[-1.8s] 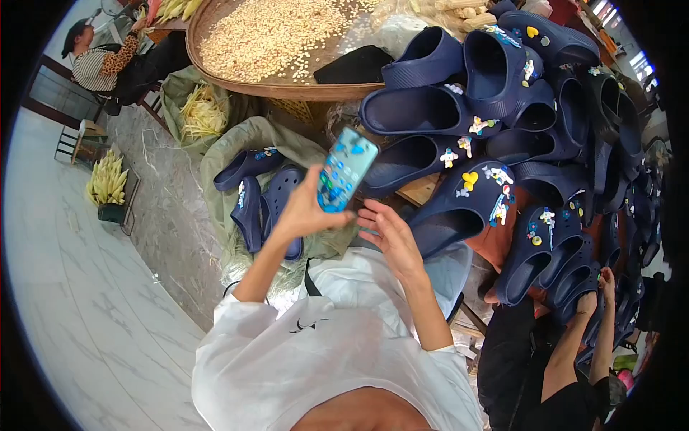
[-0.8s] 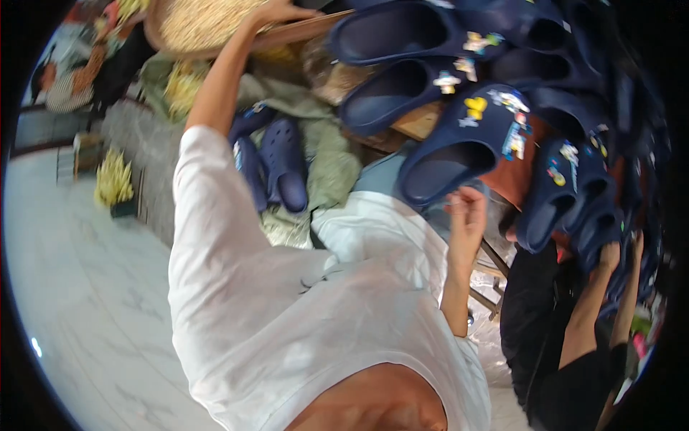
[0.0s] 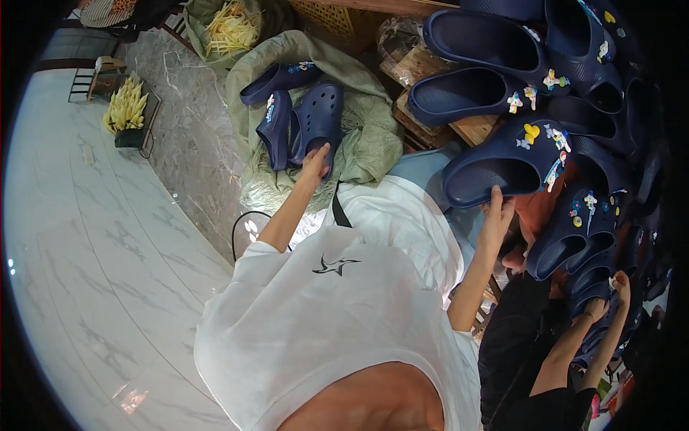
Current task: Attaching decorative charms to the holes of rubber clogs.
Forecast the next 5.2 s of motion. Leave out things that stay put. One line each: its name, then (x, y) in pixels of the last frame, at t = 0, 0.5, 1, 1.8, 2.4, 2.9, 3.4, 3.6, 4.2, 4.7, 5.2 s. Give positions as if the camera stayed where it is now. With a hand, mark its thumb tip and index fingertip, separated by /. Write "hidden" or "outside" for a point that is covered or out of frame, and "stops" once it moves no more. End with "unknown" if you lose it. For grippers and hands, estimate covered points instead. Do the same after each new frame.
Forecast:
navy clog with yellow heart charm: (508, 163) (469, 152) (326, 135) (374, 121) stops
navy rubber clog: (318, 123) (297, 123) (244, 125) (449, 152) (481, 163) (476, 158) (477, 158) (474, 157) (476, 156) (471, 156) (477, 158)
white bunny charm with blue hat: hidden hidden (537, 154) (537, 154) (538, 156) (538, 148) (528, 150) (527, 153) (530, 152) (515, 147) (522, 144)
left hand: (326, 144)/(324, 149) (273, 128)/(281, 128) (220, 133)/(229, 126) (393, 127)/(408, 127) (476, 191)/(485, 171) (475, 165)/(481, 158) (498, 144)/(511, 144) (490, 134)/(509, 143) (508, 169)/(517, 155) (498, 169)/(505, 157) (504, 169)/(510, 158)
right hand: (497, 188)/(502, 179) (442, 208)/(450, 193) (335, 162)/(345, 154) (529, 173)/(534, 166) (536, 153)/(540, 148) (544, 152)/(544, 143) (533, 153)/(541, 142) (532, 154)/(539, 141) (534, 157)/(542, 146) (551, 192)/(554, 181) (534, 187)/(545, 182)

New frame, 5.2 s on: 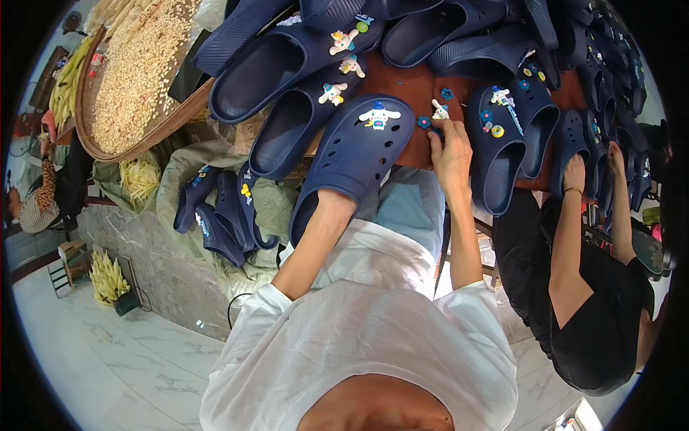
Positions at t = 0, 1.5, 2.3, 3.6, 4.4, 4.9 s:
navy rubber clog: (352, 162) (349, 163) (353, 160) (361, 159) (363, 157) (365, 153)
white bunny charm with blue hat: (378, 115) (379, 124) (381, 114) (388, 109) (385, 107) (391, 110)
blue flower charm: (435, 130) (384, 155) (390, 144) (401, 138) stops
blue flower charm: (423, 122) (423, 122) (423, 122) (393, 171) stops
blue flower charm: (446, 94) (446, 94) (446, 94) (446, 94) (446, 94) (427, 102)
left hand: (378, 153)/(379, 136) (377, 154)/(381, 140) (341, 156)/(348, 145) (357, 169)/(364, 160) (342, 178)/(362, 149) (343, 160)/(358, 144)
right hand: (431, 135)/(437, 121) (386, 154)/(393, 149) (408, 141)/(409, 131) (393, 171)/(398, 165) (433, 116)/(437, 107) (442, 90)/(447, 83)

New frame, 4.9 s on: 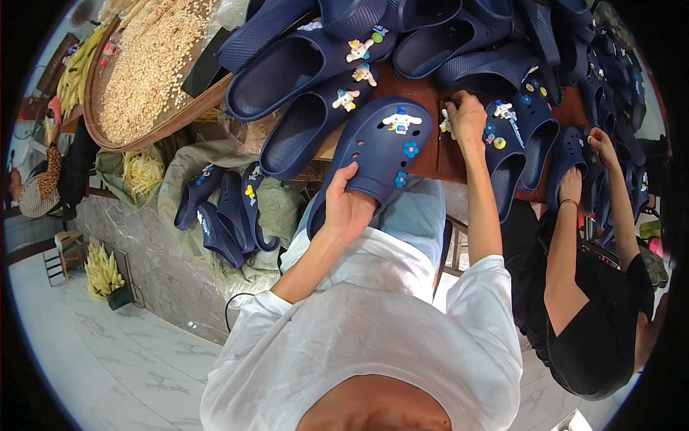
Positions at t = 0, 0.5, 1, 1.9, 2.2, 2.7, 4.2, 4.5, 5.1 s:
navy rubber clog: (374, 159) (358, 174) (354, 177) (354, 176) (352, 174) (351, 169) (360, 163) stops
white bunny charm with blue hat: (401, 120) (404, 129) (412, 122) (424, 126) (418, 124) (404, 118) (426, 142) stops
white and yellow bunny charm: (446, 123) (446, 123) (446, 123) (446, 123) (446, 123) (446, 123) (365, 174) (367, 171) (361, 166)
blue flower charm: (434, 114) (411, 124) (389, 135) (374, 154) (374, 154) (363, 140) (383, 144) stops
left hand: (353, 164)/(367, 150) (368, 173)/(375, 157) (376, 180)/(379, 164) (380, 185)/(376, 164) (379, 187)/(375, 163) (360, 169)/(367, 150) (354, 172)/(369, 164) (362, 167)/(369, 163) (367, 170)/(369, 163)
right hand: (448, 103)/(454, 97) (415, 128)/(412, 118) (393, 135)/(393, 124) (378, 149)/(381, 142) (374, 155)/(381, 146) (393, 137)/(393, 129) (371, 189)/(370, 159) (371, 187)/(372, 158) (382, 179)/(382, 164)

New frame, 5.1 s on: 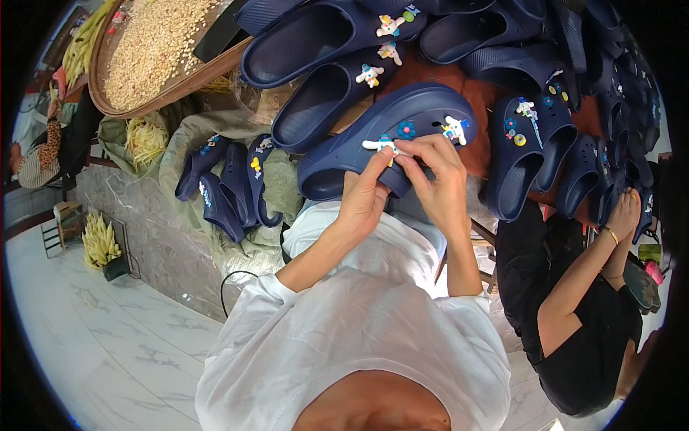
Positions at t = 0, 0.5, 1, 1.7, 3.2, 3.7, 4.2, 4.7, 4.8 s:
navy rubber clog: (382, 140) (381, 143) (399, 136) (436, 78) (426, 91) (426, 91) (426, 91) (434, 96) (440, 106)
navy rubber clog: (238, 180) (238, 180) (238, 180) (238, 180) (238, 180) (239, 178) (247, 178) (185, 160) (201, 137)
white bunny charm with blue hat: (454, 129) (453, 134) (453, 103) (476, 38) (471, 36) (471, 36) (471, 36) (474, 34) (482, 44)
white and yellow bunny charm: (383, 145) (377, 152) (387, 133) (413, 79) (417, 59) (417, 59) (417, 59) (425, 67) (443, 84)
blue flower charm: hidden hidden (453, 134) (486, 71) (480, 64) (480, 64) (480, 64) (486, 62) (495, 74)
blue flower charm: hidden hidden (434, 163) (473, 103) (471, 87) (471, 87) (471, 87) (481, 88) (494, 103)
blue flower charm: (406, 129) (404, 134) (402, 110) (424, 54) (431, 45) (431, 45) (431, 45) (432, 49) (444, 61)
left hand: (386, 151)/(388, 144) (383, 155)/(388, 152) (381, 127)/(387, 126) (418, 90)/(423, 83) (262, 193)/(249, 182) (258, 188)/(237, 189) (243, 190)/(237, 188) (198, 201)/(186, 184) (214, 206)/(201, 183)
right hand: (401, 161)/(403, 146) (398, 164)/(399, 154) (429, 173)/(434, 162) (409, 150)/(450, 121) (355, 175)/(347, 164) (358, 175)/(350, 164) (383, 168)/(395, 158) (425, 137)/(448, 117) (436, 151)/(457, 129)

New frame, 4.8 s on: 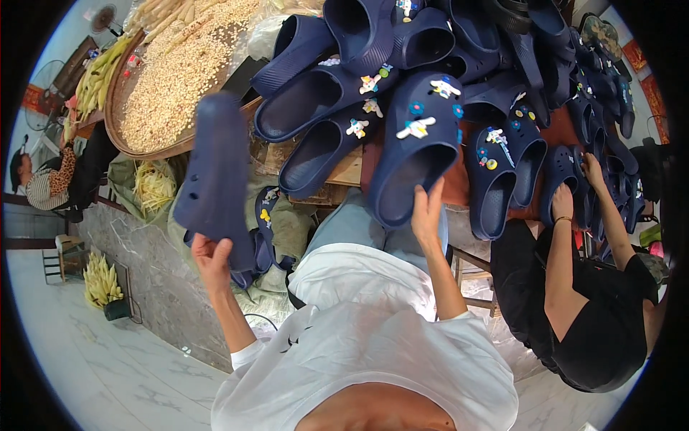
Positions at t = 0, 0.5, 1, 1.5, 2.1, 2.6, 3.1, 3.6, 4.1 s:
navy rubber clog: (418, 148) (468, 180) (431, 174) (406, 167) (202, 215) (239, 249) (243, 244) stops
navy rubber clog: (219, 181) (382, 168) (382, 155) (390, 157) (398, 160) (398, 160) (398, 160) (399, 161) (393, 168)
white bunny charm with blue hat: (445, 87) (508, 116) (456, 96) (436, 93) (167, 172) (238, 220) (242, 212) stops
white and yellow bunny charm: (416, 128) (479, 169) (433, 156) (398, 147) (173, 220) (232, 240) (237, 237) stops
blue flower charm: (458, 111) (519, 147) (471, 123) (448, 122) (184, 180) hidden hidden hidden hidden
blue flower charm: (460, 136) (519, 178) (479, 155) (449, 157) (194, 199) hidden hidden hidden hidden
blue flower charm: (416, 109) (479, 140) (428, 129) (395, 123) hidden hidden hidden hidden hidden
tiny blue-grey charm: hidden hidden hidden hidden hidden hidden hidden (437, 125) (426, 137)
left hand: (229, 240)/(218, 220) (382, 211)/(379, 197) (398, 192)/(404, 177) (377, 216)/(368, 164) (213, 257)/(203, 241) (228, 263)/(215, 255) (388, 212)/(390, 185) (414, 146)/(427, 146) (409, 165)/(416, 162)
right hand: (419, 187)/(436, 166) (460, 231)/(482, 205) (435, 223)/(457, 191) (404, 227)/(429, 197) (433, 182)/(438, 168) (437, 148)/(441, 135) (450, 144)/(456, 143) (439, 133)/(441, 126) (431, 140)/(431, 132)

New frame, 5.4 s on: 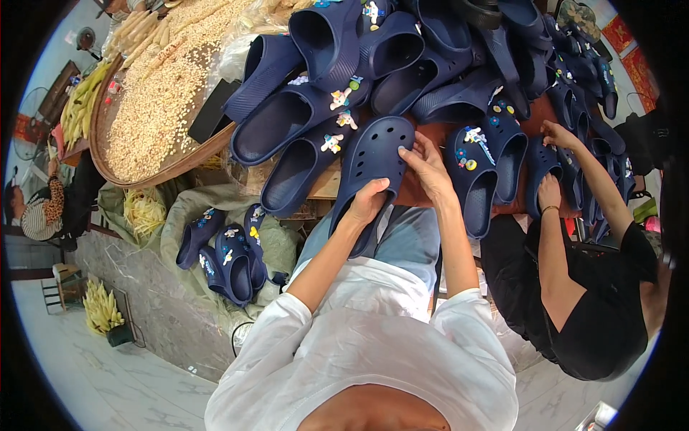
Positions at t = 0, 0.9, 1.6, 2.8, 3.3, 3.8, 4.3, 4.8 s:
white bunny charm: (332, 142) (332, 142) (332, 142) (374, 112) (390, 130) stops
left hand: (383, 181)/(393, 169) (386, 170)/(396, 166) (330, 181)/(330, 170) (322, 162)/(315, 153) (375, 191)/(380, 177) (367, 155)/(378, 145) stops
right hand: (399, 152)/(411, 134) (400, 143)/(412, 133) (356, 129)/(359, 116) (381, 122)/(376, 108) (398, 130)/(397, 121) (393, 130)/(393, 116) (393, 130)/(393, 118) (389, 133)/(398, 123)

